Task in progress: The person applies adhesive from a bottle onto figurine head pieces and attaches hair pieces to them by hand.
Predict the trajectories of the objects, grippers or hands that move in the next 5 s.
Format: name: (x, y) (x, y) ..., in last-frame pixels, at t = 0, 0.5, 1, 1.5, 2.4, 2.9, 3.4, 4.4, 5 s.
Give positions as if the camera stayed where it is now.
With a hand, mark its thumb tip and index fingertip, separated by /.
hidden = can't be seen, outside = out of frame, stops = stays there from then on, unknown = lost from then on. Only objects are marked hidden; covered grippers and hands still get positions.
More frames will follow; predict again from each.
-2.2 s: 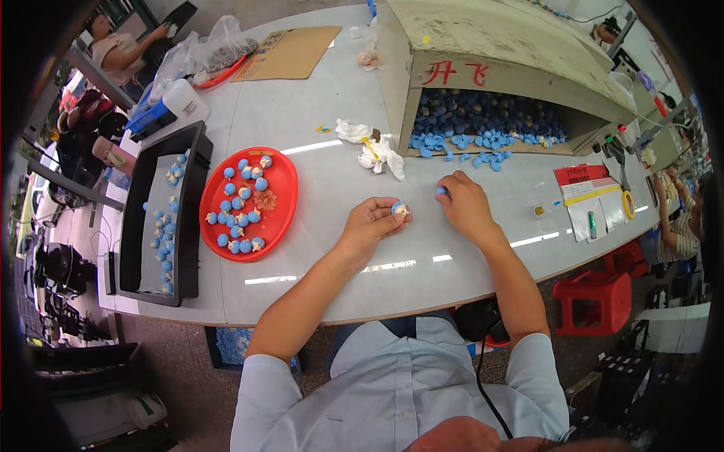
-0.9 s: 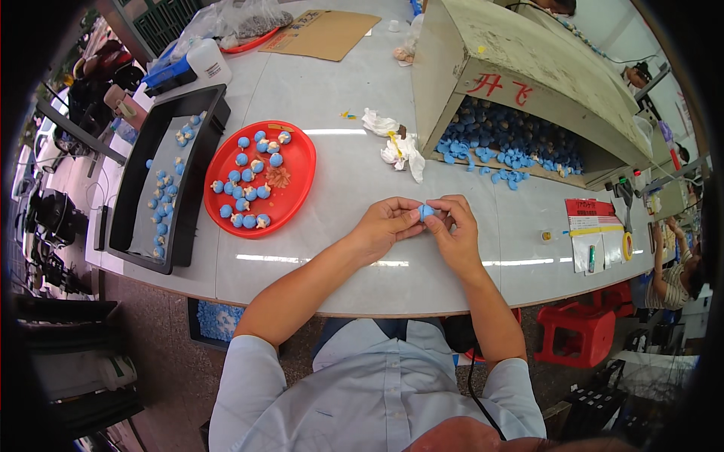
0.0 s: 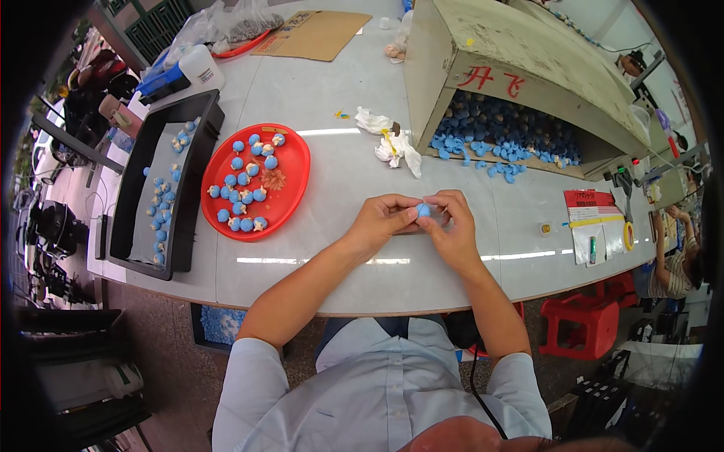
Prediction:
figurine head with blue hair: (423, 211) (417, 216) (420, 222) (417, 215) (413, 216) (412, 218) (412, 218) (409, 219) (411, 213)
blue hair piece: (424, 209) (418, 214) (420, 221) (418, 213) (413, 214) (414, 217) (413, 216) (411, 217) (412, 209)
right hand: (422, 218)/(427, 204) (424, 204)/(423, 214) (425, 207)/(427, 219) (425, 204)/(423, 213) (421, 217)/(421, 214) (421, 220)/(422, 216) (420, 220)/(420, 216) (418, 219)/(419, 216) (427, 208)/(425, 209)

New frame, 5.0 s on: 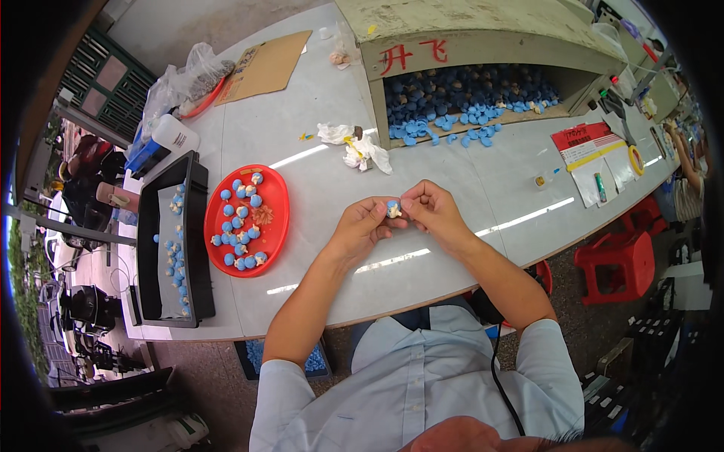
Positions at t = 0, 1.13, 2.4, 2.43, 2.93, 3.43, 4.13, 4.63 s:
left hand: (385, 200)/(399, 200) (390, 206)/(401, 208) (397, 208)/(404, 207) (398, 209)/(404, 207) (397, 211)/(404, 207) (388, 201)/(403, 203) (392, 205)/(395, 191) (398, 215)/(399, 201)
right hand: (406, 200)/(406, 201) (396, 222)/(403, 215) (405, 207)/(412, 212) (406, 208)/(412, 212) (404, 208)/(412, 212) (409, 200)/(412, 208) (412, 201)/(410, 204) (405, 207)/(406, 204)

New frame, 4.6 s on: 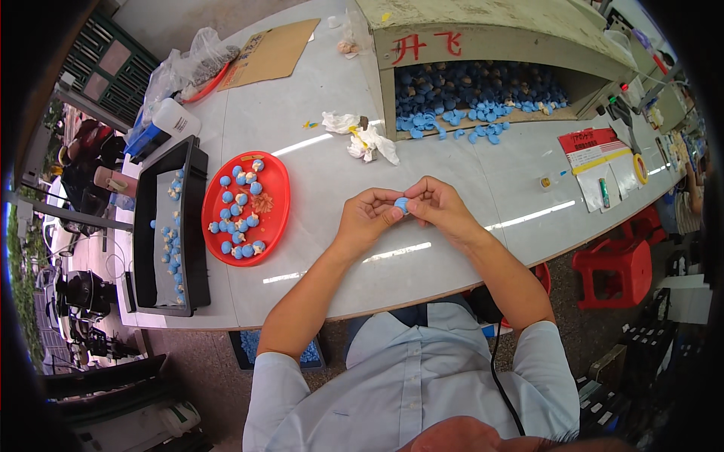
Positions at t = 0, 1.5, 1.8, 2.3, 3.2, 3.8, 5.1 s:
figurine head with blue hair: (402, 206) (404, 201) (404, 202) (404, 198) (397, 199) (253, 209) (247, 209)
blue hair piece: (402, 203) (403, 198) (403, 198) (404, 195) (398, 197) (253, 208) (247, 208)
left hand: (402, 208)/(402, 194) (391, 196)/(405, 184) (395, 199)/(401, 181) (400, 204)/(399, 188) (400, 203)/(400, 195) (260, 210)/(246, 192) (400, 203)/(402, 198)
right hand: (409, 200)/(410, 197) (406, 211)/(414, 199) (409, 212)/(414, 198) (415, 198)/(410, 191) (406, 199)/(407, 196) (461, 131)/(459, 125) (485, 201)/(503, 180)

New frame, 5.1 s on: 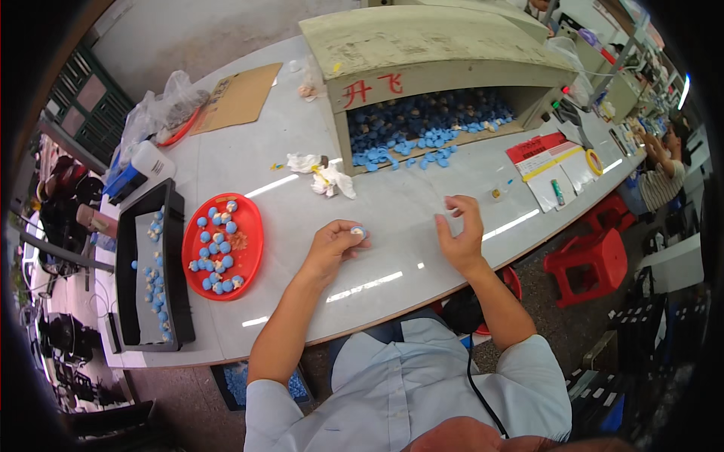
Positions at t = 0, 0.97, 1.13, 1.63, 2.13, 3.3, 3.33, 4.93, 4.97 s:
figurine head with blue hair: (358, 233) (368, 239) (365, 243) (370, 247) (366, 244) (364, 242) (364, 242) (361, 235) (360, 235)
clear glue bottle with blue nozzle: (498, 192) (406, 231) (405, 237) (403, 249) (396, 255) (394, 257) (394, 257) (412, 245) (414, 242)
left hand: (361, 232)/(362, 227) (370, 239)/(372, 231) (368, 245)/(368, 235) (372, 251)/(373, 240) (368, 245)/(369, 239) (365, 244)/(366, 238) (365, 244)/(366, 237) (364, 240)/(362, 227) (363, 240)/(361, 227)
right hand: (439, 220)/(452, 198) (402, 232)/(399, 216) (402, 242)/(398, 226) (398, 250)/(398, 238) (391, 256)/(393, 244) (387, 259)/(389, 247) (387, 259)/(389, 247) (400, 252)/(402, 236) (403, 250)/(405, 233)

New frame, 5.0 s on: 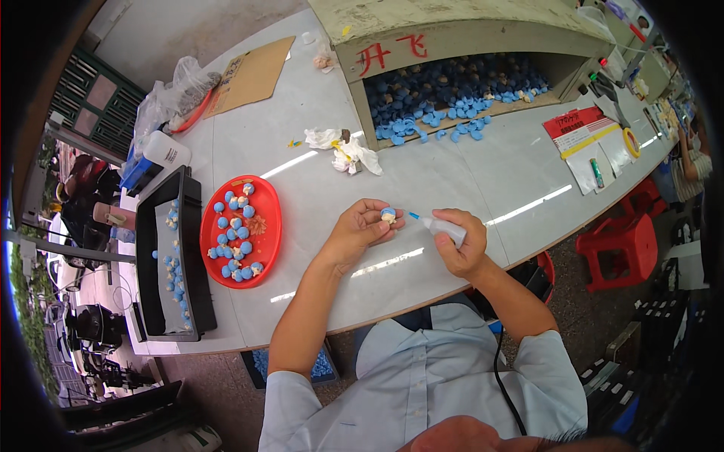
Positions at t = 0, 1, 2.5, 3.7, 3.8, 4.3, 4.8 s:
figurine head with blue hair: (388, 215) (396, 223) (382, 201) (385, 186) (385, 187) (378, 195) (390, 197)
clear glue bottle with blue nozzle: (447, 229) (551, 171) (530, 183) stops
blue hair piece: hidden hidden (396, 208) (396, 183) (396, 184) (384, 192) (393, 194)
left hand: (391, 221)/(389, 206) (399, 234)/(396, 212) (384, 202)/(383, 193) (385, 189)/(385, 183) (385, 189)/(385, 183) (364, 194)/(377, 191) (377, 196)/(387, 192)
right hand: (435, 234)/(437, 216) (545, 172)/(557, 164) (400, 210)/(396, 202) (400, 188)/(395, 175) (400, 189)/(395, 176) (390, 197)/(384, 184) (397, 200)/(394, 187)

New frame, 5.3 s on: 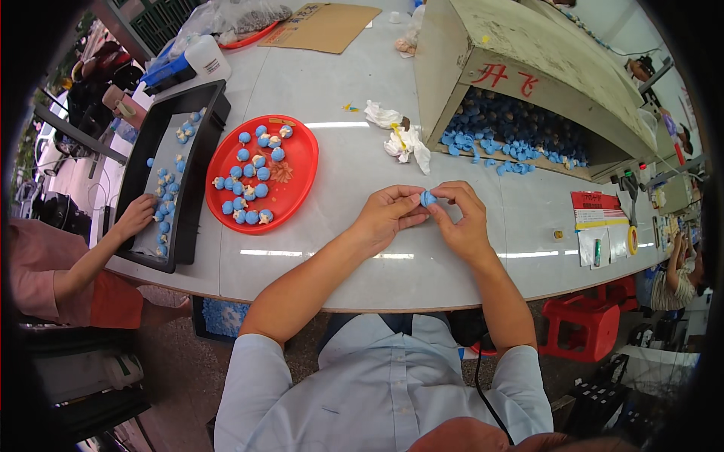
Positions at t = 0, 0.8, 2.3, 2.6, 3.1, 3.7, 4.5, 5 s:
figurine head with blue hair: (427, 199) (427, 203) (447, 203) hidden hidden hidden (392, 194) (399, 208)
blue hair piece: (430, 198) (442, 206) (451, 202) hidden hidden hidden (393, 190) (399, 205)
left hand: (418, 195)/(424, 192) (417, 196)/(432, 196) (437, 194)/(439, 197) (433, 192)/(433, 196) (439, 192)/(436, 196) (440, 193)/(437, 196) (385, 183)/(394, 184) (392, 199)/(402, 200)
right hand: (435, 207)/(437, 193) (444, 212)/(451, 199) (446, 195)/(450, 205) (444, 187)/(446, 202) (446, 188)/(449, 201) (448, 191)/(451, 202) (409, 180)/(410, 191) (405, 201)/(411, 206)

